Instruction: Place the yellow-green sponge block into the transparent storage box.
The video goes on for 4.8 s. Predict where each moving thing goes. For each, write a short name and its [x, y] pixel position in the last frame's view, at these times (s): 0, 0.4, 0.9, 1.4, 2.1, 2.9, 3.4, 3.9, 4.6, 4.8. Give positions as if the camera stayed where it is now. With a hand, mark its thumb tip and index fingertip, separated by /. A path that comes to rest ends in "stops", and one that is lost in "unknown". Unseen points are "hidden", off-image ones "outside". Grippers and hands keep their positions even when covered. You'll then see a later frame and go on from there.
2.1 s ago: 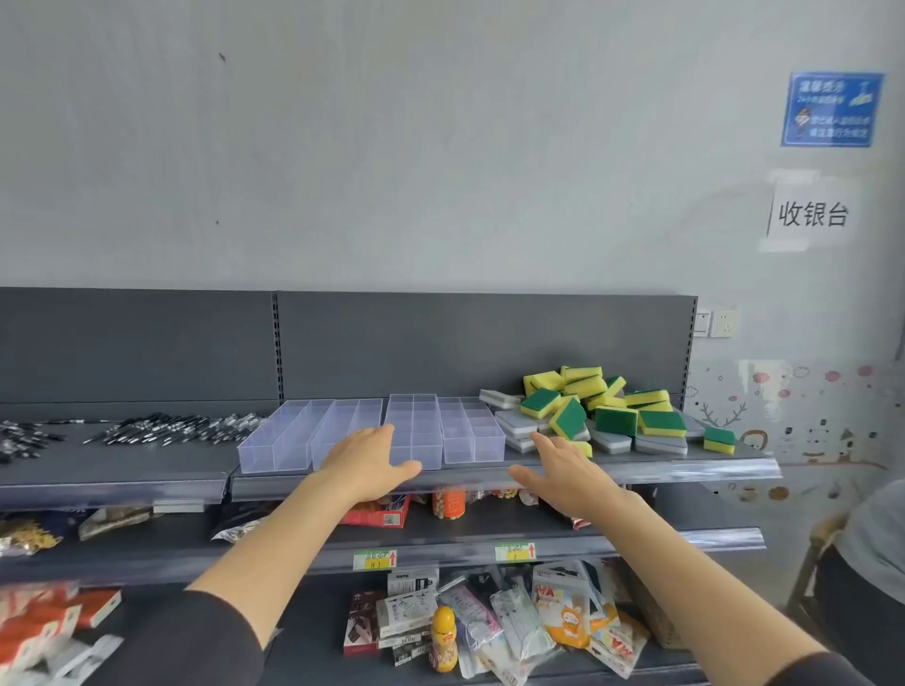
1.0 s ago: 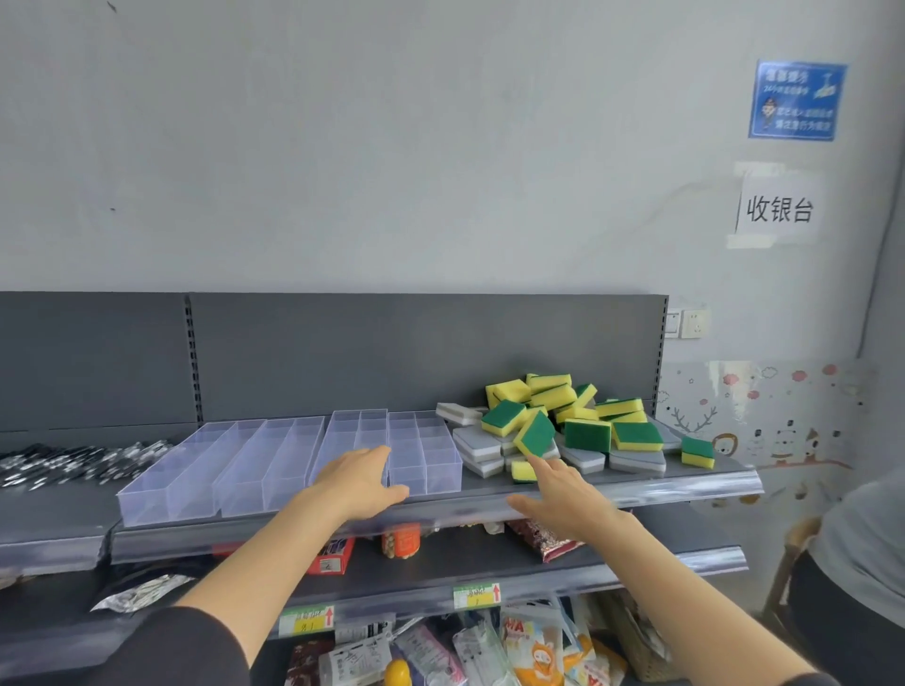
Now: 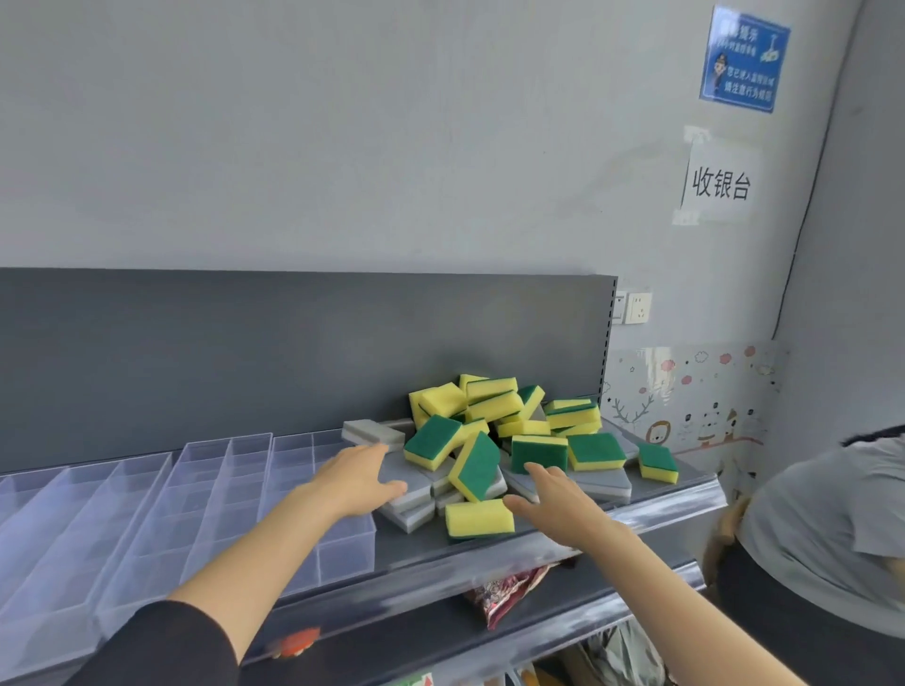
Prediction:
yellow-green sponge: [431, 441] [431, 441] [440, 441] [435, 421] [347, 430] [94, 460] outside outside outside outside
yellow-green sponge: [475, 467] [475, 467] [474, 467] [476, 451] [432, 444] [216, 454] [53, 456] outside [3, 464] [7, 471]
left hand: [407, 481]/[386, 439] [435, 447]/[414, 425] [457, 435]/[436, 408] [446, 415]/[438, 381] [362, 418]/[346, 394] [113, 448]/[82, 418] outside outside outside outside
right hand: [503, 495]/[523, 461] [498, 462]/[513, 443] [471, 441]/[488, 431] [477, 417]/[486, 421] [429, 417]/[439, 407] [209, 427]/[228, 410] [50, 430]/[87, 412] outside/[29, 408] outside/[19, 439] [2, 471]/[22, 450]

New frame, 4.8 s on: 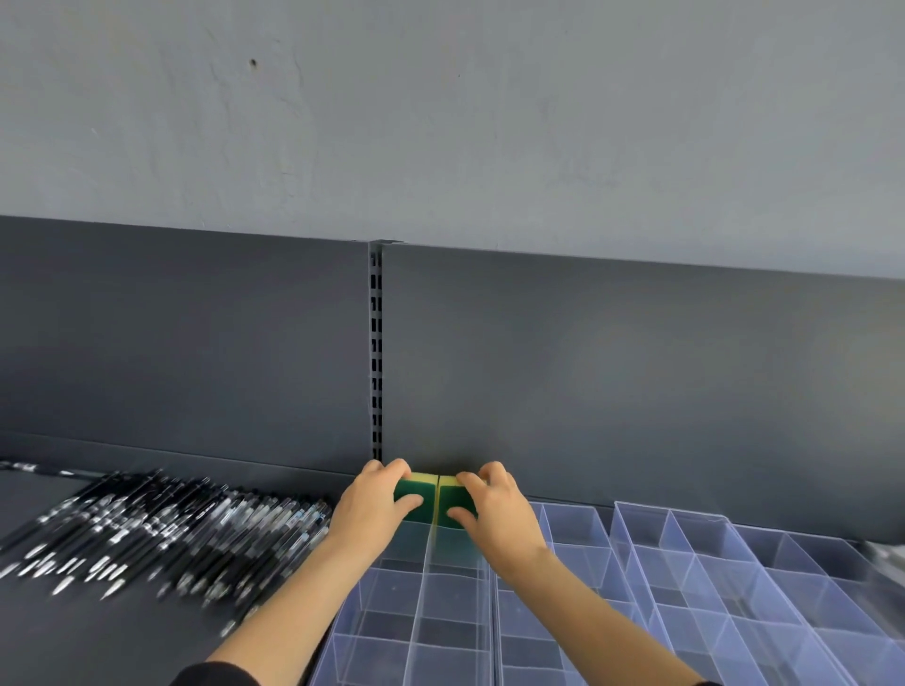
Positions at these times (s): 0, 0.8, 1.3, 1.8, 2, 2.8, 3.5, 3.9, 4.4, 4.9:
left hand: [420, 488]/[409, 474] [501, 466]/[484, 439] [716, 512]/[675, 475] outside outside outside outside outside outside outside
right hand: [448, 498]/[454, 468] [593, 499]/[602, 461] [892, 573]/[890, 525] outside outside outside outside outside outside outside

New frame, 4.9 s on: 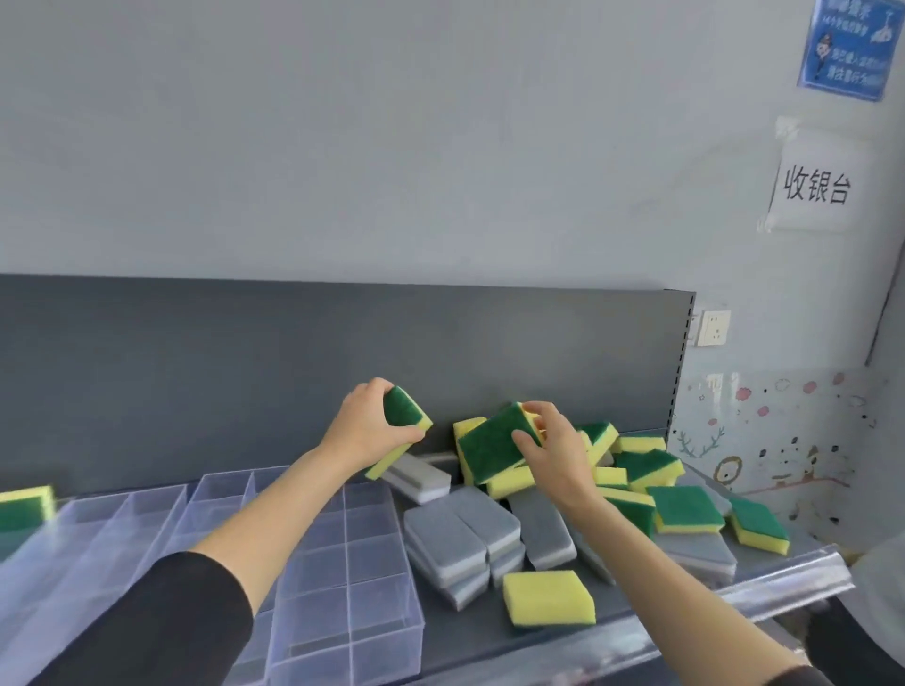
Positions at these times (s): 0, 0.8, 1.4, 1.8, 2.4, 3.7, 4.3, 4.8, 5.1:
yellow-green sponge: [400, 426] [34, 462] outside outside outside outside stops
yellow-green sponge: [498, 443] [197, 447] outside outside outside outside stops
left hand: [421, 429]/[398, 392] [62, 454]/[36, 405] outside outside outside [223, 483]/[220, 453] [448, 492]/[432, 462] [547, 465]/[531, 433] [578, 451]/[564, 416]
right hand: [516, 426]/[522, 402] [211, 428]/[214, 401] [7, 482]/[8, 454] outside outside [318, 489]/[339, 455] [541, 512]/[551, 477] [644, 513]/[654, 482] [644, 510]/[653, 475]

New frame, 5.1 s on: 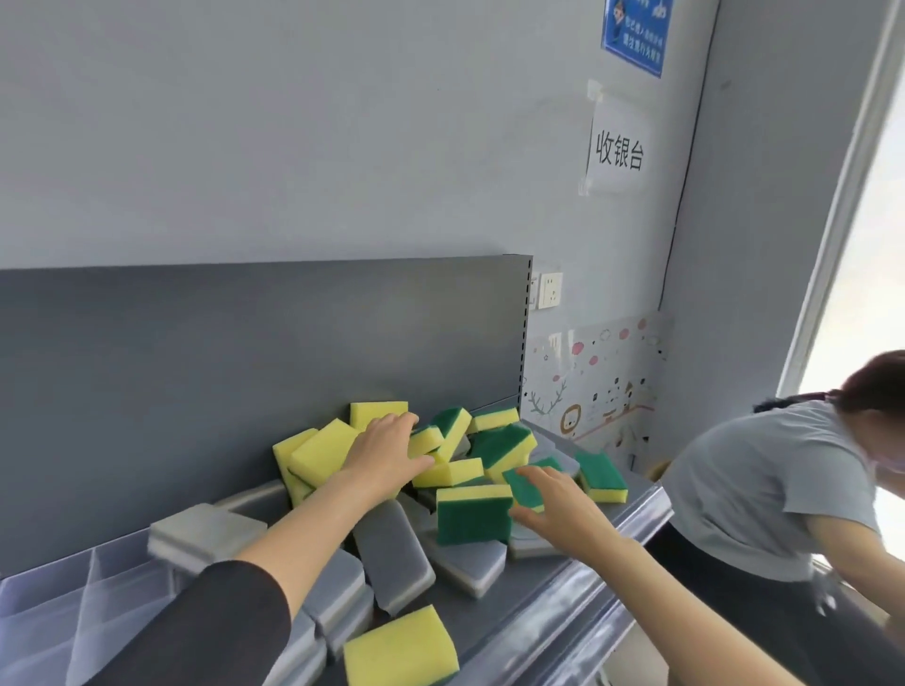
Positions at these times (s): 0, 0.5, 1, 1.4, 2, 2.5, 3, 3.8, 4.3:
yellow-green sponge: [423, 441] [429, 433] [394, 406] [329, 459] outside outside hidden hidden hidden
yellow-green sponge: [474, 513] [477, 512] [475, 486] [436, 531] [173, 634] outside hidden outside outside
left hand: [433, 451]/[415, 410] [440, 433]/[430, 414] [404, 407]/[384, 387] [337, 460]/[315, 439] outside outside unknown
right hand: [507, 504]/[513, 459] [498, 506]/[494, 475] [495, 475]/[496, 458] [454, 516]/[456, 491] [204, 613]/[209, 552] outside outside unknown

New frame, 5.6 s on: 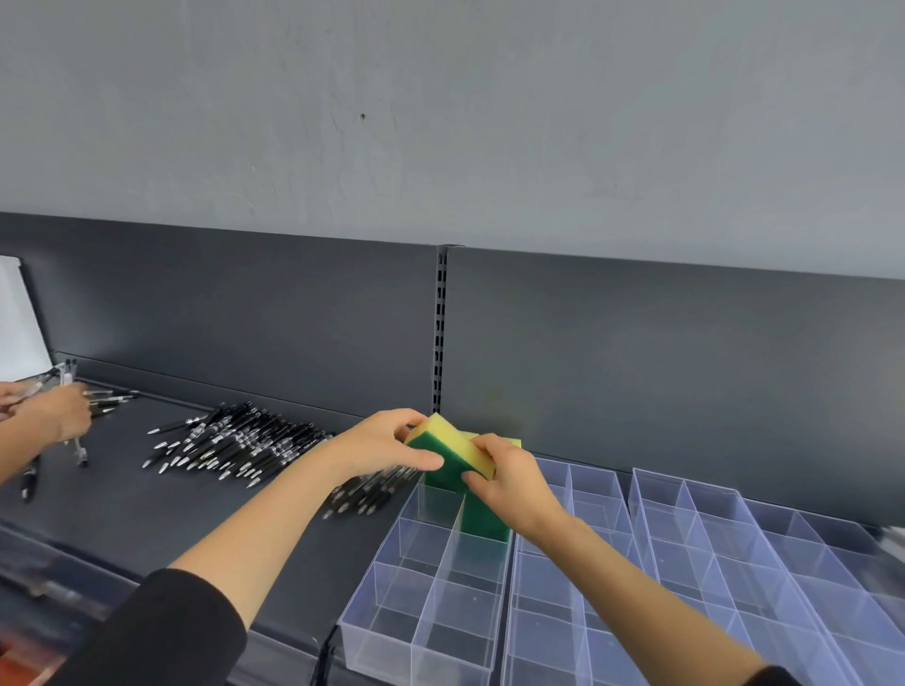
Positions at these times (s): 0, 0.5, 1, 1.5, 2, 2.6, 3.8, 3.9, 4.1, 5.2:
yellow-green sponge: [450, 447] [422, 448] [440, 484] [432, 499] stops
left hand: [441, 456]/[442, 434] [415, 435]/[424, 420] [440, 465]/[447, 439] [468, 477]/[471, 433] [594, 512]/[588, 467] outside outside outside outside outside
right hand: [464, 468]/[465, 442] [498, 475]/[505, 436] [532, 506]/[546, 456] [547, 520]/[563, 468] [705, 570]/[718, 509] outside outside outside outside outside

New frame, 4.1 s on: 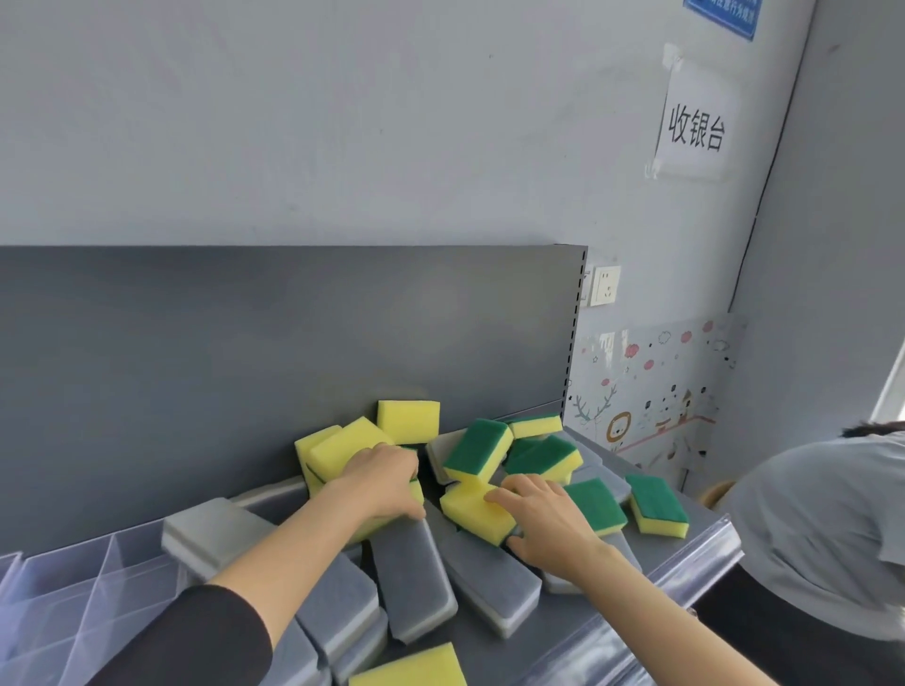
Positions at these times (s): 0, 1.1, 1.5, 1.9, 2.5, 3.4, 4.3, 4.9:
yellow-green sponge: [400, 502] [343, 545] [118, 639] outside hidden hidden hidden hidden
yellow-green sponge: [478, 512] [455, 544] [306, 599] outside outside hidden hidden hidden
left hand: [420, 509]/[403, 490] [342, 557]/[328, 550] [57, 667]/[66, 607] outside unknown
right hand: [507, 528]/[481, 483] [475, 554]/[480, 494] [323, 610]/[333, 531] outside/[33, 612] outside unknown

